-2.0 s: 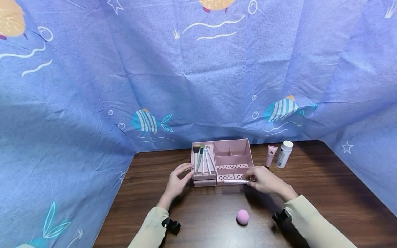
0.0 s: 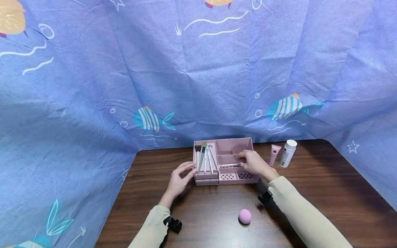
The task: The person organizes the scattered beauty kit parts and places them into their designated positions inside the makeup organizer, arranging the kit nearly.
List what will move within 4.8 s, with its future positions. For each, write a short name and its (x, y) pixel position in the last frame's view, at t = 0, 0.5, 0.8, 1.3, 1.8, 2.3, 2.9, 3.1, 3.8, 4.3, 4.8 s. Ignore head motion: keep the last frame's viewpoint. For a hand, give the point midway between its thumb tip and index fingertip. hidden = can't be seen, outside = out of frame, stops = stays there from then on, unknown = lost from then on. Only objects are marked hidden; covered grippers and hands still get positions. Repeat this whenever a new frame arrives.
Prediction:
right hand: (239, 162) (240, 162) (240, 163) (241, 167) (241, 172) (240, 182) (241, 191) (241, 194) (239, 208) (239, 213) (241, 220)

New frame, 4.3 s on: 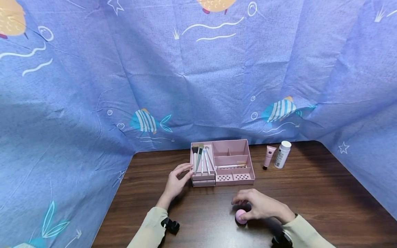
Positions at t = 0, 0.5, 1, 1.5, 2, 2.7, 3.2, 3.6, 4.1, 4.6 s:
pink makeup sponge: (241, 216) (241, 216) (241, 215) (238, 206) (233, 192) (227, 174) (225, 172) (225, 174) stops
right hand: (236, 214) (238, 220) (239, 219) (236, 208) (230, 194) (225, 176) (223, 173) (222, 175) (222, 175) (224, 172)

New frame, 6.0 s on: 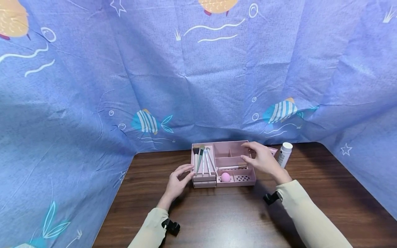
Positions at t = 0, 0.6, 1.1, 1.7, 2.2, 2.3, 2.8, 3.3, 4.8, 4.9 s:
pink cosmetic tube: (272, 154) (272, 154) (272, 154) (272, 154) (270, 158) (269, 158) (270, 157) (267, 155) (243, 141) (240, 140)
right hand: (242, 152) (260, 142) (271, 141) (273, 147) (274, 154) (275, 155) (274, 159) (272, 155) (246, 139) (243, 140)

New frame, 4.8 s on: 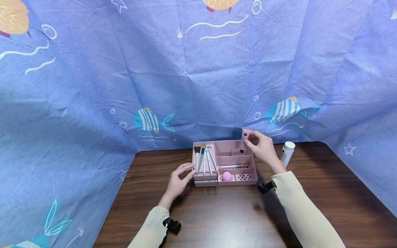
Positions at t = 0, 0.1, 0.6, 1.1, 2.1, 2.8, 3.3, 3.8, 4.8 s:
pink cosmetic tube: (244, 140) (241, 139) (230, 141) (224, 144) (220, 149) stops
right hand: (247, 138) (245, 139) (233, 141) (227, 143) (225, 149) (226, 149) (230, 147) (235, 145) (252, 138)

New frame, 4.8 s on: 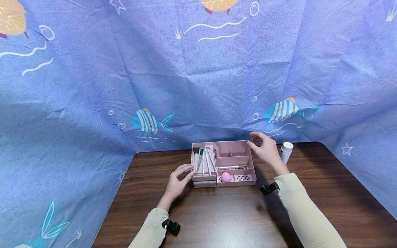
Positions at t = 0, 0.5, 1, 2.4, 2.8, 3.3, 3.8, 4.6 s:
white bottle: (285, 155) (285, 155) (285, 155) (285, 155) (284, 156) (283, 156) (280, 148) (264, 138)
right hand: (250, 138) (262, 135) (277, 133) (290, 147) (289, 151) (288, 151) (284, 143) (267, 134)

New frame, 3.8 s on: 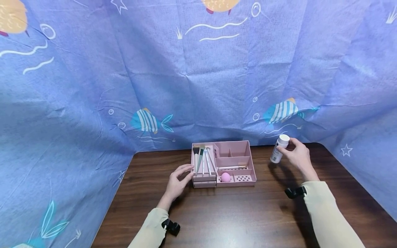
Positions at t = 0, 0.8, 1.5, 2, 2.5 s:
white bottle: (280, 149) (265, 139) (243, 140) (239, 146) (236, 149)
right hand: (285, 144) (267, 134) (245, 136) (240, 144) (237, 148)

